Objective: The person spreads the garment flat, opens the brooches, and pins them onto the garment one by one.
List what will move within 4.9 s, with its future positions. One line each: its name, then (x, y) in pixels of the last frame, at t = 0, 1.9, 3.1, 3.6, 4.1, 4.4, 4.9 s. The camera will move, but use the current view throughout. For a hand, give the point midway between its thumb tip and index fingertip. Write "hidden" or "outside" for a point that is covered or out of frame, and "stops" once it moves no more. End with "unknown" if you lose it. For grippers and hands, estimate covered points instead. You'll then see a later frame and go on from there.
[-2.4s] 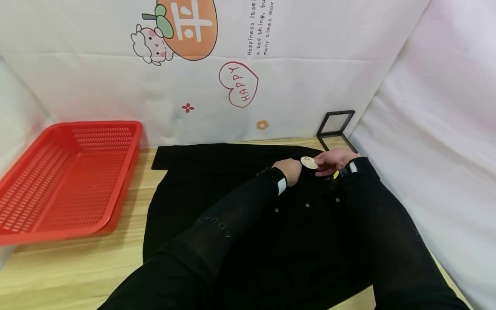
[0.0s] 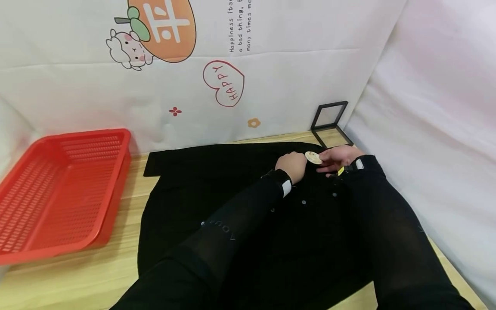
right hand: (321, 157) (315, 160) (319, 166) stops

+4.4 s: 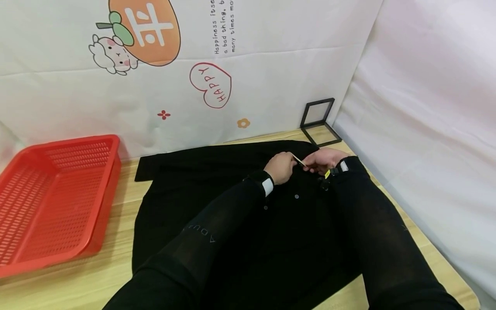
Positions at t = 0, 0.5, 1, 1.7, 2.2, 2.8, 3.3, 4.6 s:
left hand: (299, 163) (298, 163) (298, 162) (295, 170) (296, 171) stops
right hand: (308, 166) (307, 167) (306, 165) (302, 174) stops

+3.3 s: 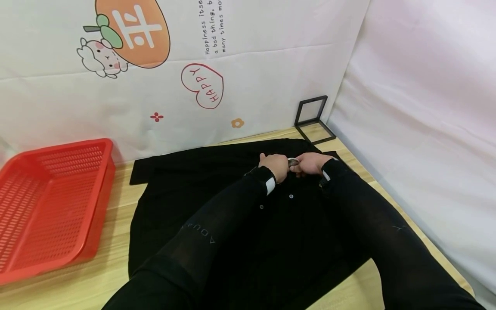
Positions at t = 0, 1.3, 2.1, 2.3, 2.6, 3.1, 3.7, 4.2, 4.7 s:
round cream brooch: (293, 162) (293, 161) (295, 166) (290, 173) (285, 175) (284, 169) stops
left hand: (289, 173) (289, 173) (291, 169) (290, 168) (287, 173) (281, 176) (256, 178) (223, 186) (197, 187)
right hand: (297, 171) (297, 172) (301, 169) (295, 169) (291, 177) (291, 172) (288, 171) (297, 169) (302, 157)

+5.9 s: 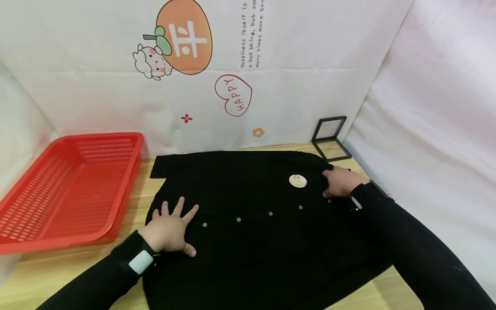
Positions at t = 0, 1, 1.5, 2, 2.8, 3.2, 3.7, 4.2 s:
right hand: (324, 185) (300, 180) (300, 181) (302, 180) (304, 179) (306, 186) (307, 199) (313, 243)

